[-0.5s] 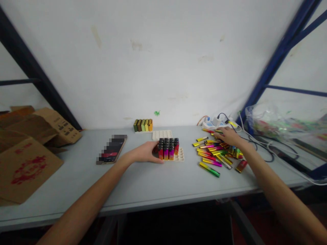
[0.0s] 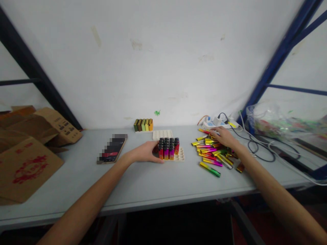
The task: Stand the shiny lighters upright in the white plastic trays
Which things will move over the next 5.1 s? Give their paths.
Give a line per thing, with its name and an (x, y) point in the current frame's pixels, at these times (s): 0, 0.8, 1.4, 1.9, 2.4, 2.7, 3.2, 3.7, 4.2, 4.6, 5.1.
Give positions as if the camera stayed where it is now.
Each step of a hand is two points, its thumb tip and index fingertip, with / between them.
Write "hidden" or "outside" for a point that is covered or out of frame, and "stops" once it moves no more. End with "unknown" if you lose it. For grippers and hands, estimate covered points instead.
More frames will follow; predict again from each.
magenta and gold lighter: hidden (196, 138) (194, 132) (193, 136) (188, 135) (189, 133) (184, 133) (189, 132) (184, 131) (183, 144) (178, 150)
right hand: (210, 133)/(208, 132) (195, 139)/(194, 138) (191, 127)/(191, 129) (187, 130)/(184, 124) (185, 133)/(182, 133) (182, 134)/(187, 134) (179, 133)/(182, 140) (184, 132)/(189, 138) (180, 133)/(182, 137) (182, 147)/(189, 148) (175, 152)/(180, 153)

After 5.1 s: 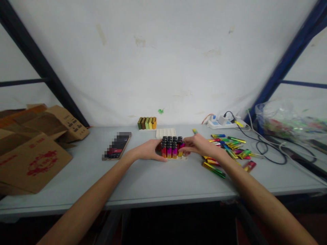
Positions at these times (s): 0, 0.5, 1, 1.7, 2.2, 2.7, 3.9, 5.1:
red and gold lighter: hidden hidden hidden (197, 139) (195, 138) (196, 127) (193, 134) (193, 134)
right hand: (178, 151)/(184, 152) (178, 150)/(185, 151) (176, 153)/(185, 153) (194, 137)/(194, 137) (195, 140)/(197, 139) (194, 126)/(194, 126) (188, 134)/(195, 138) (188, 134)/(194, 138)

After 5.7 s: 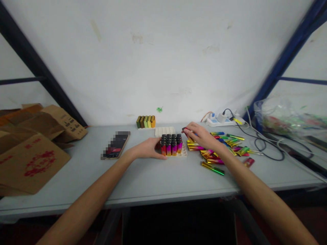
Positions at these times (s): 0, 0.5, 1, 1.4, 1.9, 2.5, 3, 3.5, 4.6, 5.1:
red and gold lighter: (187, 131) (190, 140) (180, 148) stops
gold lighter: hidden hidden hidden hidden (193, 143) (193, 143) (191, 135) (189, 136) (193, 129) (193, 130)
right hand: (185, 130)/(186, 136) (192, 141)/(189, 140) (182, 151)/(181, 146) (181, 150)/(180, 144) (182, 151)/(179, 143) (193, 136)/(194, 135) (193, 136)/(193, 137) (187, 132)/(191, 134) (187, 127)/(194, 135) (187, 128)/(194, 136)

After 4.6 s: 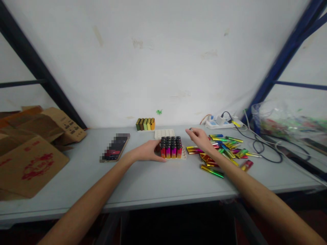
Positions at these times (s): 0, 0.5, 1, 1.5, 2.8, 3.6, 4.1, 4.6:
gold lighter: (192, 131) (192, 132) (186, 137) (182, 143) (180, 142) stops
gold lighter: hidden hidden hidden hidden (192, 148) (191, 139) (193, 139) (193, 135)
right hand: (186, 130)/(193, 138) (187, 131)/(193, 138) (182, 135)/(187, 141) (180, 141)/(186, 145) (193, 144)/(192, 143) (188, 137)/(191, 139) (187, 133)/(190, 140) (189, 127)/(193, 140)

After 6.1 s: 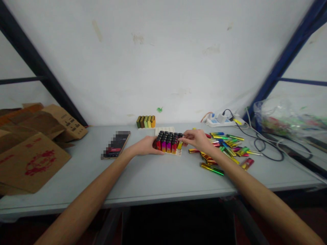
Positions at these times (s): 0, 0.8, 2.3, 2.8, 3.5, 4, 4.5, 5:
purple and gold lighter: (195, 150) (195, 150) (193, 131) (191, 134) (190, 132) (182, 143) stops
right hand: (179, 140)/(183, 141) (186, 143)/(190, 143) (189, 131)/(187, 133) (187, 127)/(192, 138) (188, 125)/(185, 136) (181, 139)/(186, 142) (179, 141)/(185, 143) (186, 141)/(188, 142)

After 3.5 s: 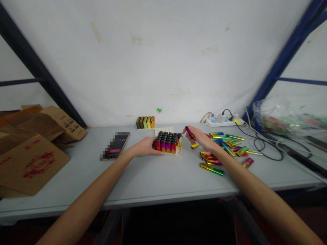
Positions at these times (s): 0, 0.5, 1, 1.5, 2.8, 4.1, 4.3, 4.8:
purple and gold lighter: (190, 133) (182, 143) (180, 144) (180, 144) (180, 143) (180, 143) (180, 143) hidden
shiny yellow lighter: (195, 146) (195, 146) (195, 146) (195, 146) (194, 136) (190, 132) (188, 136) (180, 146)
right hand: (188, 125)/(185, 136) (181, 139)/(185, 142) (179, 141)/(184, 143) (185, 141)/(188, 143) (188, 131)/(192, 138) (186, 129)/(190, 136) (186, 132)/(191, 138) (177, 147)/(184, 146)

